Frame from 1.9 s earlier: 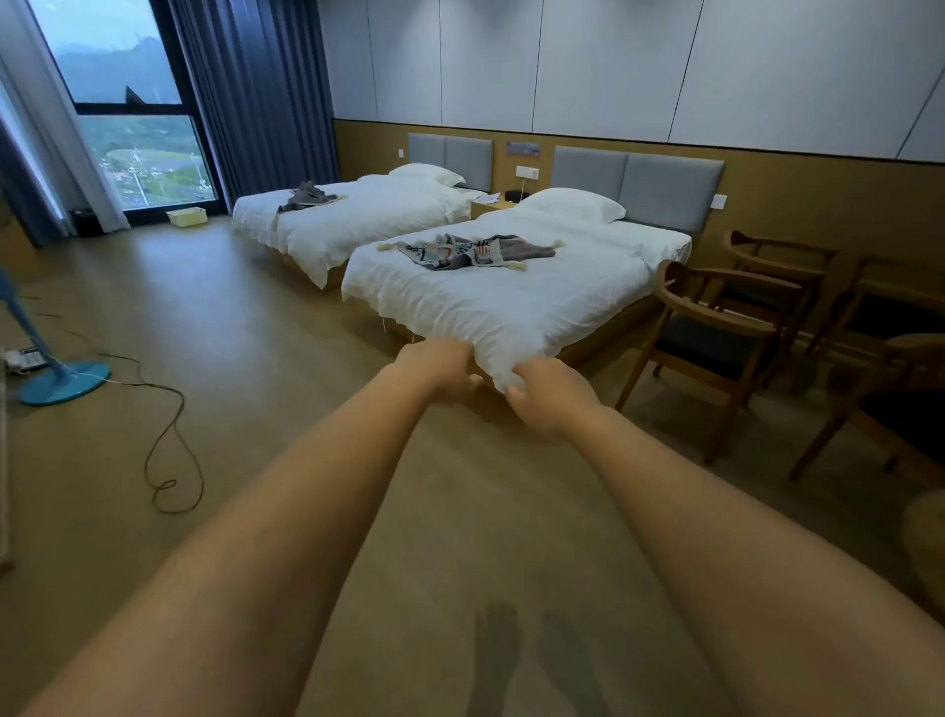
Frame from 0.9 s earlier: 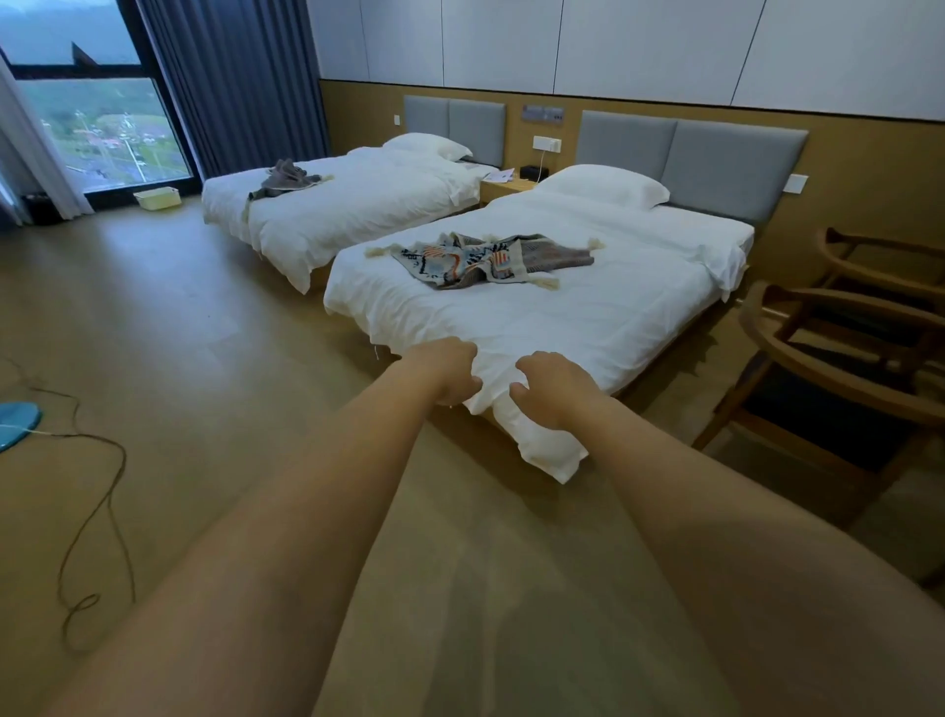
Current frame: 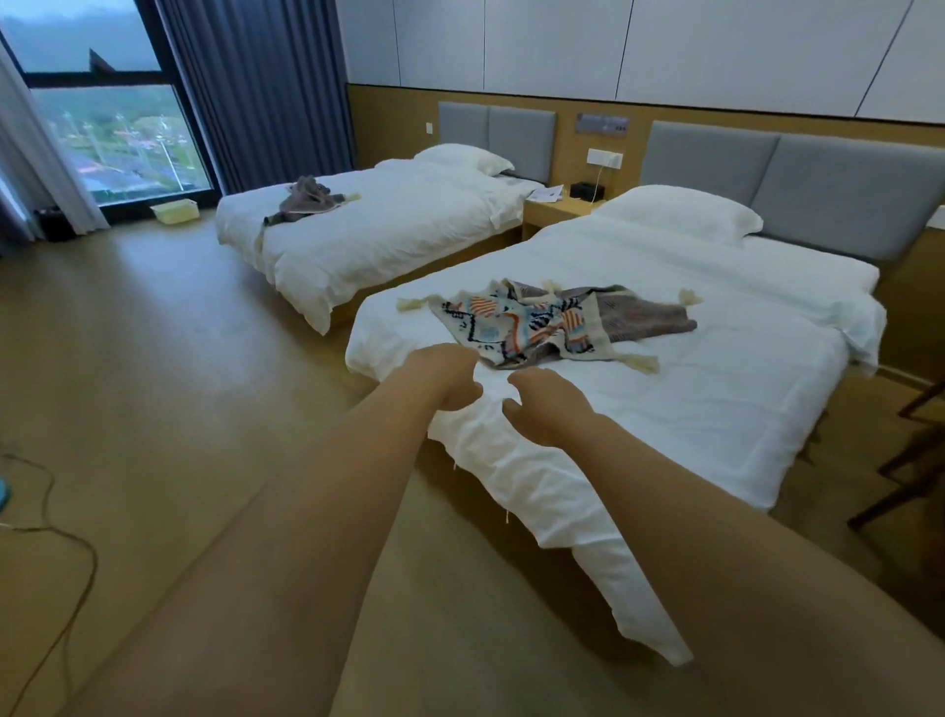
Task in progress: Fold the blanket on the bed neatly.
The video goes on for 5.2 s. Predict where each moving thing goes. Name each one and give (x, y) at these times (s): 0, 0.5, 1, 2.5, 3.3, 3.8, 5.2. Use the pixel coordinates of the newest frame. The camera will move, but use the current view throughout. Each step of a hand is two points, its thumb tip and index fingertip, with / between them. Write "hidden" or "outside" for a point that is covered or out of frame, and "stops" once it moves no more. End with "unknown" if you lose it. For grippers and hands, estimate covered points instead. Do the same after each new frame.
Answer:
patterned knit blanket with tassels: (549, 322) (549, 322) (549, 322) (547, 317) (555, 311) (537, 293) (534, 294)
left hand: (480, 380)/(472, 351) (462, 302)/(459, 290) (458, 258)/(458, 255) (496, 278)/(499, 279) (517, 260)/(517, 260) (493, 257)/(490, 260) (444, 291)/(439, 294)
right hand: (506, 397)/(514, 383) (483, 311)/(491, 315) (476, 267)/(481, 270) (515, 293)/(524, 292) (545, 266)/(545, 262) (521, 243)/(521, 242) (443, 300)/(457, 292)

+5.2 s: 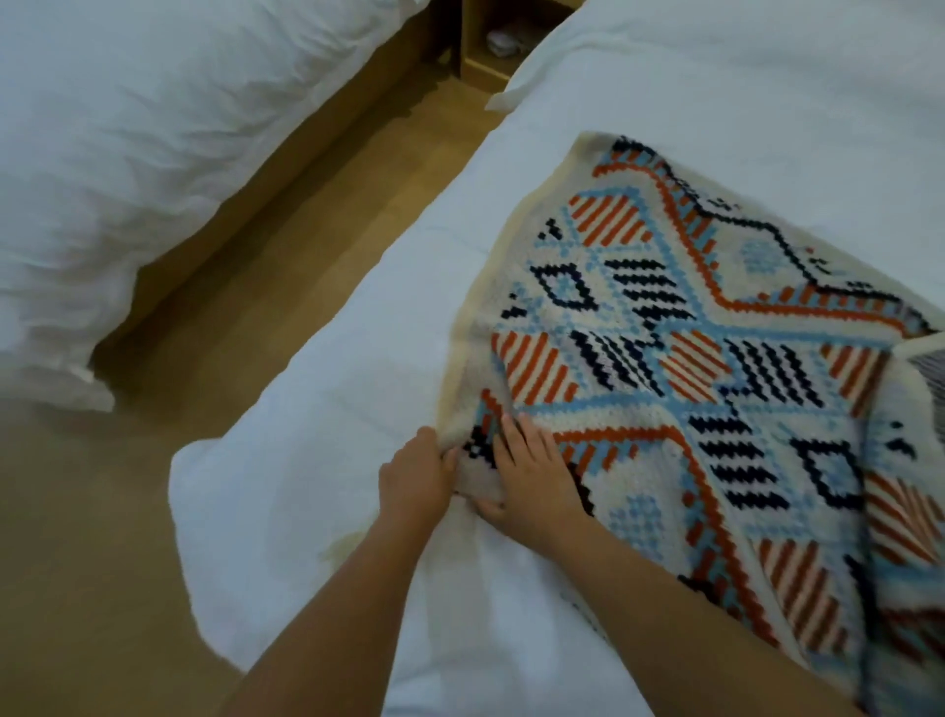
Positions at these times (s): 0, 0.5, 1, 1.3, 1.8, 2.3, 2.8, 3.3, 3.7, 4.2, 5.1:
patterned knit blanket with tassels: (768, 414) (701, 451) (719, 464) (719, 464) (719, 464) (689, 423) (792, 484) (862, 556) (842, 532) (842, 532) (838, 464)
left hand: (454, 441)/(436, 446) (275, 497)/(266, 504) (443, 536)/(446, 479) (685, 622)/(671, 589) outside outside outside outside outside outside outside
right hand: (468, 491)/(493, 420) (366, 569)/(358, 557) (485, 590)/(489, 569) (753, 680)/(743, 658) outside outside outside outside outside outside outside

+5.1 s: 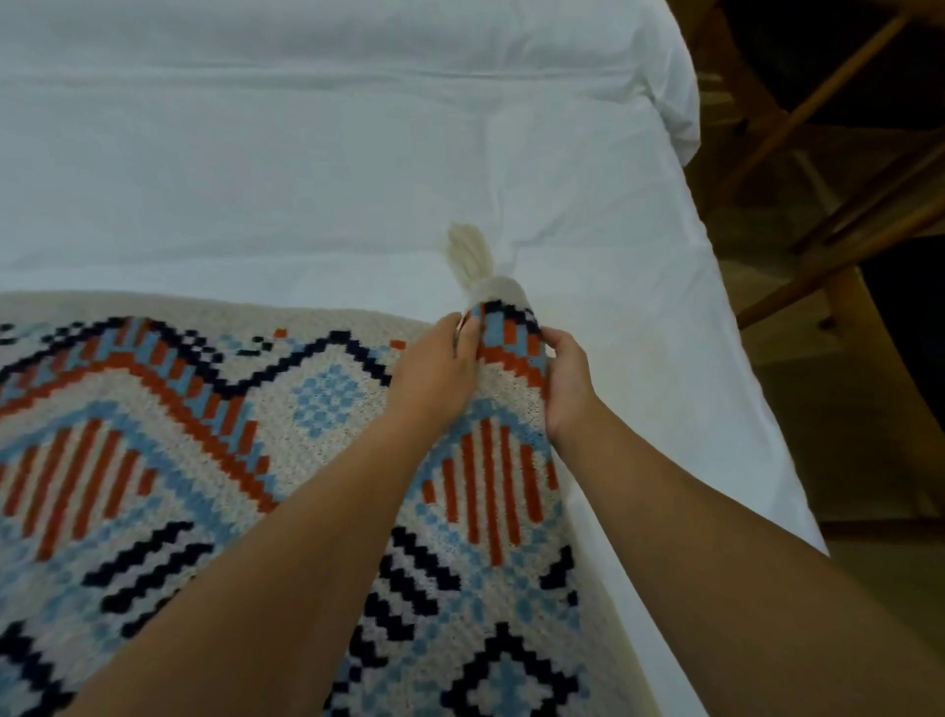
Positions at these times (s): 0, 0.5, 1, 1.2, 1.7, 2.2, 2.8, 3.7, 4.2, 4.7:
patterned knit blanket with tassels: (236, 517) (242, 512) (240, 487) (234, 490) (253, 490) (226, 563) (226, 563) (77, 702) outside outside
left hand: (476, 316)/(472, 325) (467, 369)/(452, 328) (457, 316)/(449, 319) (452, 312)/(446, 313) (472, 332)/(448, 290) (534, 441)/(506, 388) outside outside outside outside
right hand: (525, 327)/(488, 334) (472, 329)/(466, 357) (493, 313)/(486, 352) (500, 312)/(503, 325) (536, 349)/(572, 307) (565, 443)/(587, 433) outside outside outside outside

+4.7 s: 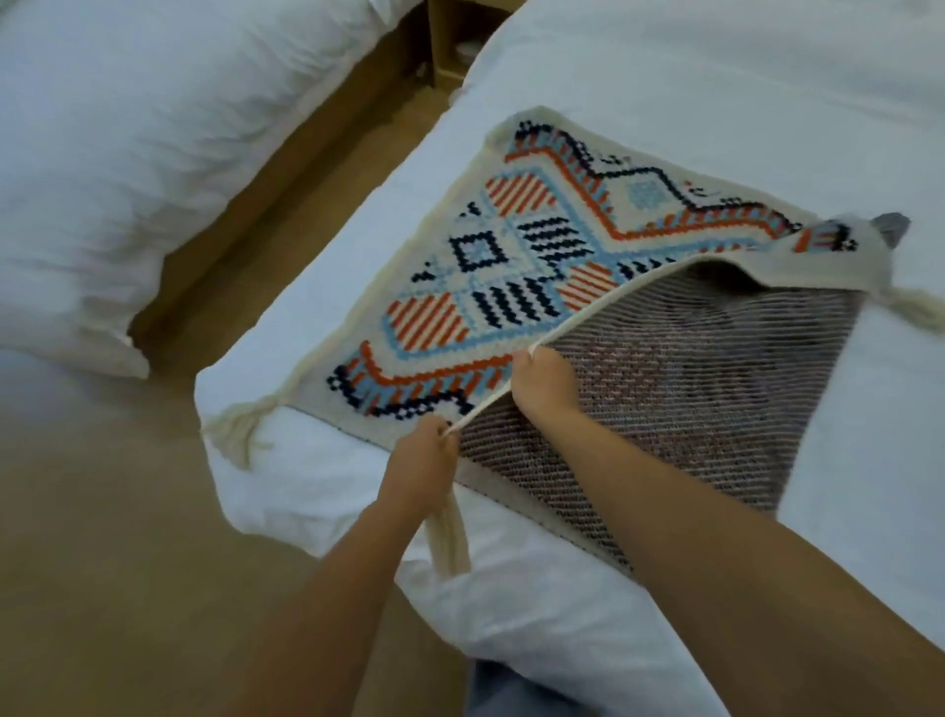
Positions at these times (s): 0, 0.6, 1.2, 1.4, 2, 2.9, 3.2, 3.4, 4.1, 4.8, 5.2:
patterned knit blanket with tassels: (620, 325) (532, 309) (485, 309) (492, 301) (490, 267) (561, 233) (555, 222) (555, 214) (541, 179) (564, 212) (578, 239)
left hand: (451, 426)/(447, 445) (290, 381)/(275, 401) (255, 362)/(267, 356) (281, 319)/(298, 318) (349, 257)/(364, 266) (520, 132)/(543, 122) (538, 129)/(527, 129) (532, 119)/(525, 103) (506, 103)/(512, 107) (563, 142)/(561, 148) (639, 204)/(657, 196)
right hand: (520, 345)/(522, 379) (342, 319)/(352, 345) (321, 328)/(340, 348) (341, 317)/(350, 336) (377, 291)/(369, 299) (502, 164)/(505, 170) (493, 138)/(544, 145) (527, 140)/(532, 147) (509, 129)/(508, 134) (553, 170)/(551, 173) (595, 218)/(600, 234)

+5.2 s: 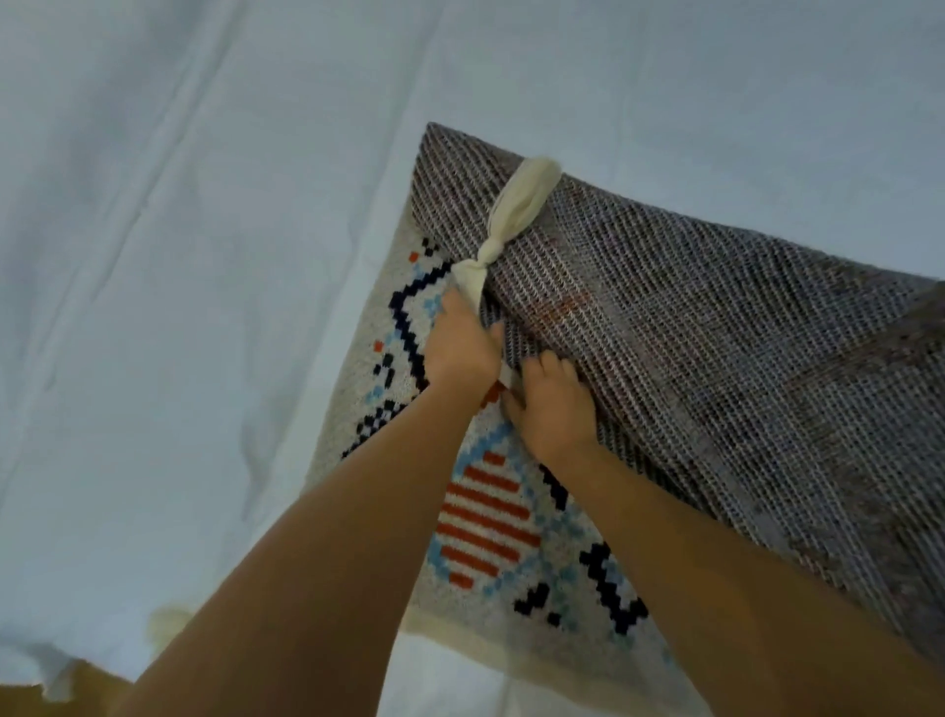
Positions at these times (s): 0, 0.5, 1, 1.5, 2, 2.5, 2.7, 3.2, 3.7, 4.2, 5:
patterned knit blanket with tassels: (642, 407) (653, 450) (562, 494) (566, 508) (504, 518) (621, 497) (641, 464) (624, 424) (584, 404) (584, 404) (608, 406)
left hand: (495, 318)/(463, 292) (411, 380)/(413, 381) (278, 601)/(258, 629) (312, 580)/(309, 506) (187, 647)/(228, 583) (413, 643)/(423, 602) (515, 646)/(531, 609) (530, 680)/(543, 644) (736, 615)/(726, 581) outside outside/(944, 392)
right hand: (508, 382)/(524, 372) (475, 481)/(483, 469) (357, 620)/(364, 594) (335, 655)/(334, 587) (292, 663)/(287, 594) (512, 664)/(517, 629) (676, 695)/(679, 665) (664, 716)/(662, 689) (815, 669)/(827, 661) outside outside

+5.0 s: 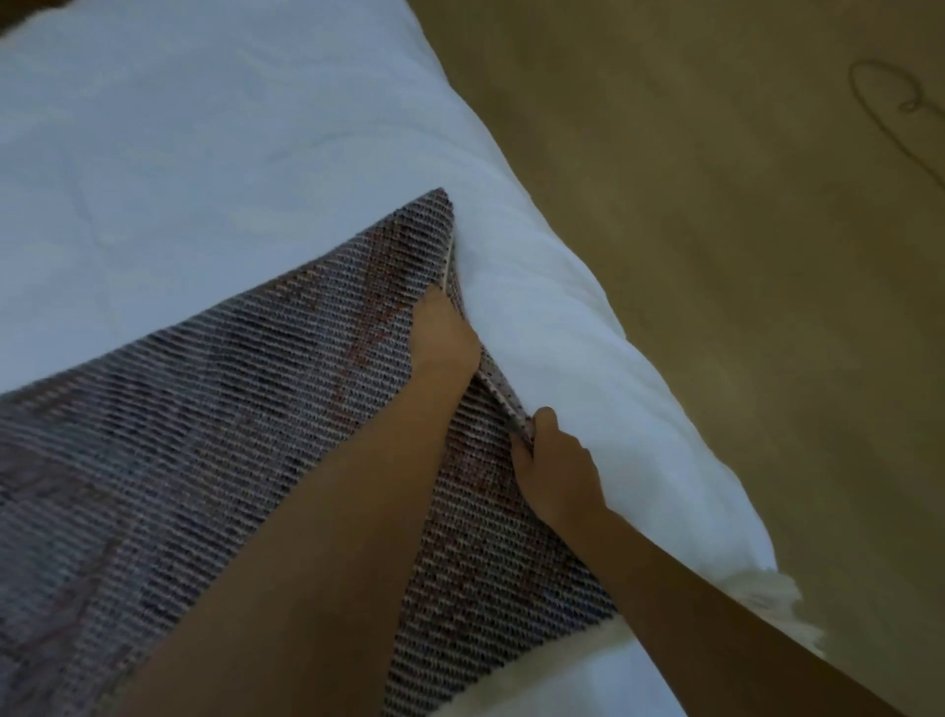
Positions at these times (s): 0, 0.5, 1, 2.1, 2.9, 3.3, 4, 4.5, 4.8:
patterned knit blanket with tassels: (295, 473) (241, 547) (197, 571) (82, 633) (89, 625) (134, 559) (151, 563) (97, 586) (48, 679)
left hand: (444, 317)/(433, 300) (107, 449)/(112, 458) outside outside outside (65, 410)/(46, 369) (36, 422)/outside outside outside
right hand: (511, 427)/(529, 436) (162, 612)/(200, 565) outside outside (93, 465)/(101, 468) (76, 389)/(110, 372) (158, 365)/(181, 306) (113, 363)/(128, 340) (95, 467)/(88, 431)

